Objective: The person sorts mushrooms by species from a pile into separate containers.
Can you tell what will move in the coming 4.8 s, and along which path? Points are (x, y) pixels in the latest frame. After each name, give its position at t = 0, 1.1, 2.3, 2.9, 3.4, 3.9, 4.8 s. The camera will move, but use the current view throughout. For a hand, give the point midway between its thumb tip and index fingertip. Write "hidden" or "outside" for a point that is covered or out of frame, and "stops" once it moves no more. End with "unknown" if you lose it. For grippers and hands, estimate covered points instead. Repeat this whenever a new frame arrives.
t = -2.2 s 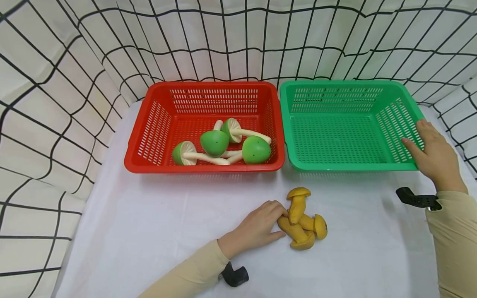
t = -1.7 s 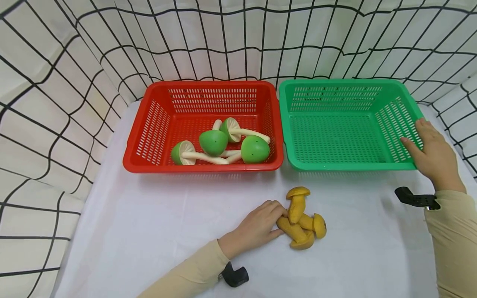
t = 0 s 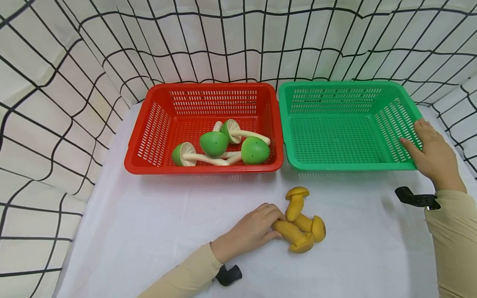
yellow toy mushroom: (295, 236) (297, 232) (306, 211) (305, 186) (303, 170) (301, 163) (304, 152)
left hand: (274, 227) (274, 225) (281, 204) (280, 182) (278, 168) (277, 162) (282, 151)

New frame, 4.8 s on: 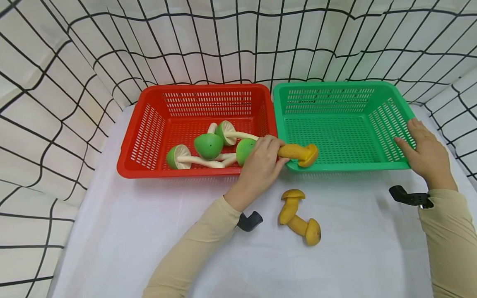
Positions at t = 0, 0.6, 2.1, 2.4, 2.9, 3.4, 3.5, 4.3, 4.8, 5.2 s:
left hand: (277, 152) (285, 153) (282, 170) (279, 187) (280, 204) (283, 214) (283, 215) (279, 212) stops

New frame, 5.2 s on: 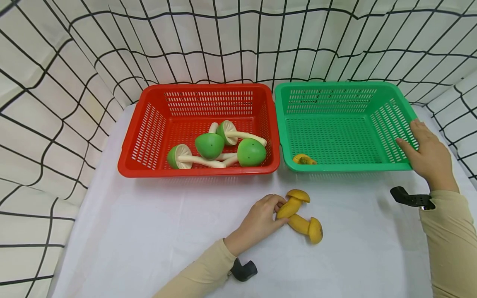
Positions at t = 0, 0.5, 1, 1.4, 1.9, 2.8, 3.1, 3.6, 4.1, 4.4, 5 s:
yellow toy mushroom: (293, 204) (294, 201) (296, 198) (298, 194) (301, 192) (300, 169) (298, 159) (301, 150) stops
left hand: (278, 211) (278, 208) (280, 205) (281, 203) (284, 200) (281, 178) (280, 168) (282, 159) (283, 159) stops

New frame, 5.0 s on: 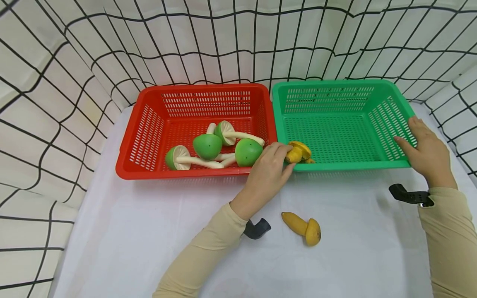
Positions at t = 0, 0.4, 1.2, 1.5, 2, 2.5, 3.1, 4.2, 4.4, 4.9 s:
left hand: (284, 157) (284, 157) (284, 168) (285, 180) (288, 204) (287, 214) (284, 219) stops

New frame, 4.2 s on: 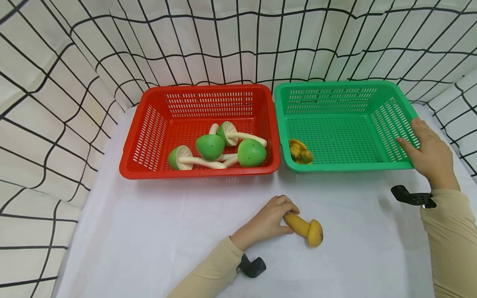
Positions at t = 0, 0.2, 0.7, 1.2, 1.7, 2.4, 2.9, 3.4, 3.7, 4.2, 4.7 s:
yellow toy mushroom: (305, 228) (305, 228) (307, 227) (307, 222) (307, 219) (305, 211) (306, 204) (312, 194) (313, 188) (315, 177) (317, 162)
left hand: (286, 222) (286, 222) (288, 222) (288, 219) (288, 216) (289, 209) (289, 202) (294, 195) (295, 188) (296, 176) (299, 163)

